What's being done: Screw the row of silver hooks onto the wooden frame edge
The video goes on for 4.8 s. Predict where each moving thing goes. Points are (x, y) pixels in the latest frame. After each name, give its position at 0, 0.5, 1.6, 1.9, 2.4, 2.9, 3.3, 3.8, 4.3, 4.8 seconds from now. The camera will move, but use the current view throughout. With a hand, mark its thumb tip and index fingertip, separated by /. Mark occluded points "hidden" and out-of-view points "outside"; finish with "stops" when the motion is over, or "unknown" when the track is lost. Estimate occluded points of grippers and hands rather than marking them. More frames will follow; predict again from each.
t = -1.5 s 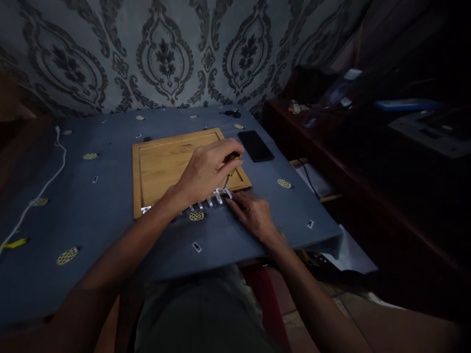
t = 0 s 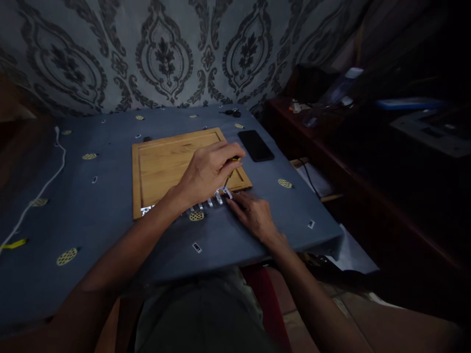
yellow and black screwdriver: (233, 170) (233, 169) (201, 179) (203, 188) stops
left hand: (238, 161)/(244, 161) (240, 161)/(244, 161) (189, 178)/(191, 176) (160, 169)/(164, 169) (126, 154)/(120, 147) unknown

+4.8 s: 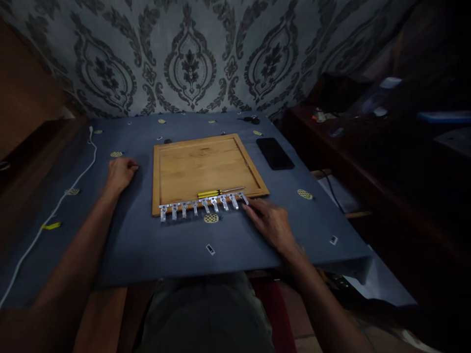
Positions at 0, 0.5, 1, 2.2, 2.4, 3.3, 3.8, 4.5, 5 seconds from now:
left hand: (136, 167)/(138, 167) (135, 170)/(135, 169) (174, 168)/(173, 166) (237, 191)/(243, 195) (237, 192)/(243, 196) (237, 192)/(243, 198) (237, 195)/(243, 198) (234, 186)/(240, 190) (206, 203)/(198, 197)

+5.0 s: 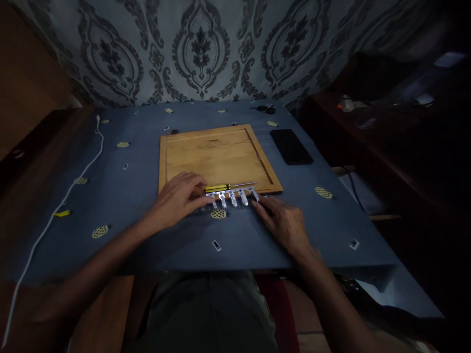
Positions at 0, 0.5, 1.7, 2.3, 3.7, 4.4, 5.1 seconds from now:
yellow and black screwdriver: (227, 186) (227, 186) (227, 186) (227, 186) (253, 162) (255, 165) (256, 168)
left hand: (213, 198)/(205, 191) (219, 209)/(204, 199) (207, 190)/(206, 190) (215, 179)/(213, 176) (258, 149)/(266, 148) (262, 158)/(269, 162) (261, 155)/(270, 155)

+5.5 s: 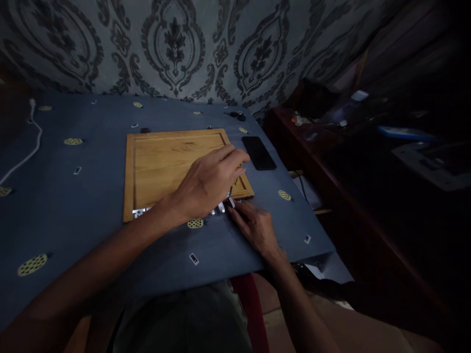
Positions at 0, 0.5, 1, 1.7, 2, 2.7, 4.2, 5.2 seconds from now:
yellow and black screwdriver: (235, 178) hidden hidden (248, 178) (247, 178) (249, 177) (252, 173) (252, 173)
left hand: (241, 167)/(247, 166) (243, 169)/(259, 162) (253, 168)/(263, 160) (256, 171)/(260, 166) (254, 169)/(260, 167) (254, 171)/(265, 168) (257, 168)/(265, 166) (255, 166)/(266, 164)

